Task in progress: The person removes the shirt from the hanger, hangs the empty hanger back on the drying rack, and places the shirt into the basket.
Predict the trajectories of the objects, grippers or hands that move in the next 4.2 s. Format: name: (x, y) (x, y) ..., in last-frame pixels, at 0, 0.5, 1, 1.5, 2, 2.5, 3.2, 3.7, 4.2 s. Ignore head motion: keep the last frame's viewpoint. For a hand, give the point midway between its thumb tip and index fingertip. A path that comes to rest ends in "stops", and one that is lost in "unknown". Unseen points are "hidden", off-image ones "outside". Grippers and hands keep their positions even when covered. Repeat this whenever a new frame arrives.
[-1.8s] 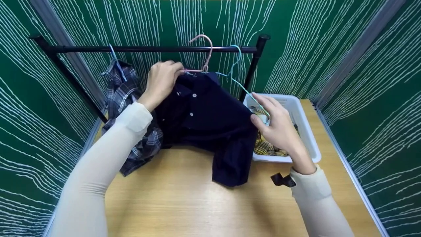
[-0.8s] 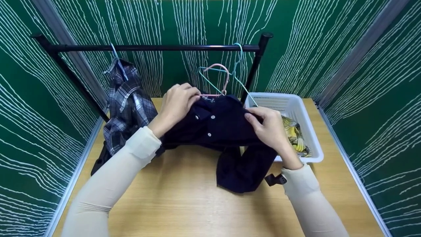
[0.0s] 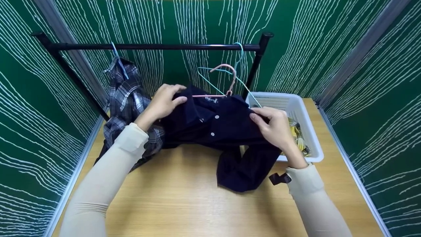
pink wire hanger: (226, 101) (228, 100) (229, 99) (227, 99) (225, 97) (222, 98) (217, 99) (215, 99) (212, 99)
left hand: (195, 91) (193, 96) (202, 97) (214, 92) (225, 90) (229, 89) (224, 88) (222, 88) (219, 87)
right hand: (258, 111) (259, 110) (258, 109) (256, 109) (253, 109) (249, 109) (256, 115) (269, 119) (278, 123)

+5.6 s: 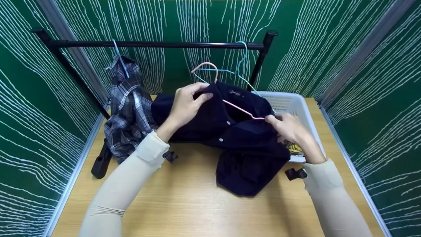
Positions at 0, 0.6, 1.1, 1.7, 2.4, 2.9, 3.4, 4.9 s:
navy button-up shirt: (228, 133) (227, 133) (226, 133) (227, 133) (227, 138) (227, 138) (227, 139) (229, 143)
pink wire hanger: (215, 101) (211, 100) (210, 99) (209, 99) (211, 101) (211, 101) (212, 102) (235, 107)
right hand: (275, 119) (281, 123) (281, 123) (282, 126) (261, 133) (277, 122) (265, 116) (266, 110)

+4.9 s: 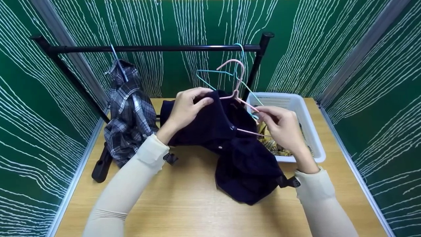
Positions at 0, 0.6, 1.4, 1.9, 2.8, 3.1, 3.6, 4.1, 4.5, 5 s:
navy button-up shirt: (228, 145) (228, 147) (227, 149) (227, 153) stops
pink wire hanger: (234, 109) (248, 107) (257, 108) (258, 107) (259, 105) (259, 104) (256, 104) (248, 106) (241, 96) (229, 82)
left hand: (222, 95) (216, 95) (203, 96) (201, 104) (200, 101) (185, 64) (175, 39) (169, 49) stops
right hand: (264, 110) (279, 111) (292, 111) (294, 111) (292, 111) (293, 111) (289, 111) (280, 113) (272, 104) (259, 89)

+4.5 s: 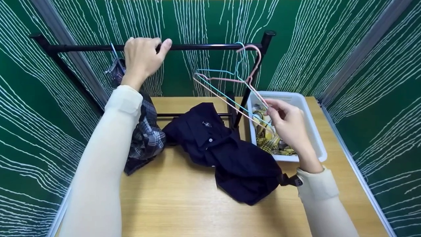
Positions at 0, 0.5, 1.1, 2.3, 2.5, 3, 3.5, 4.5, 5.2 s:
pink wire hanger: (242, 95) (230, 80) (224, 85) (232, 85) (233, 84) (233, 89) stops
left hand: (170, 47) (170, 47) (170, 47) (170, 47) (170, 47) (170, 47) (172, 43) (202, 103) (204, 123)
right hand: (273, 103) (260, 88) (249, 92) (265, 92) (267, 93) (275, 98) (286, 108) (285, 142) (262, 164)

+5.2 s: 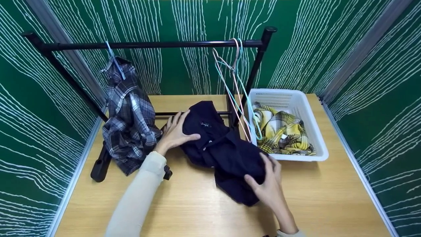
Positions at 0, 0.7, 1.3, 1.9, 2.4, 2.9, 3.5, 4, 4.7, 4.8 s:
navy button-up shirt: (222, 151) (216, 145) (214, 140) (213, 140) (216, 139) (230, 146) (261, 161) (295, 139) (306, 108) (299, 112)
left hand: (203, 122) (206, 131) (205, 134) (204, 133) (207, 131) (217, 140) (252, 160) (295, 136) (307, 109) (299, 113)
right hand: (262, 163) (235, 153) (227, 145) (233, 140) (241, 141) (254, 142) (290, 149) (338, 119) (348, 90) (333, 96)

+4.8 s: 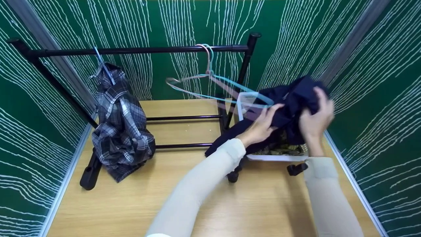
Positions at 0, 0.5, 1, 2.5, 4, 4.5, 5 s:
navy button-up shirt: (286, 113) (265, 124) (264, 125) (261, 127) (270, 123) stops
left hand: (287, 114) (267, 128) (268, 134) (248, 128) (267, 120) (276, 130) (277, 134)
right hand: (318, 96) (280, 120) (278, 128) (282, 111) (292, 117) (289, 123) (286, 131)

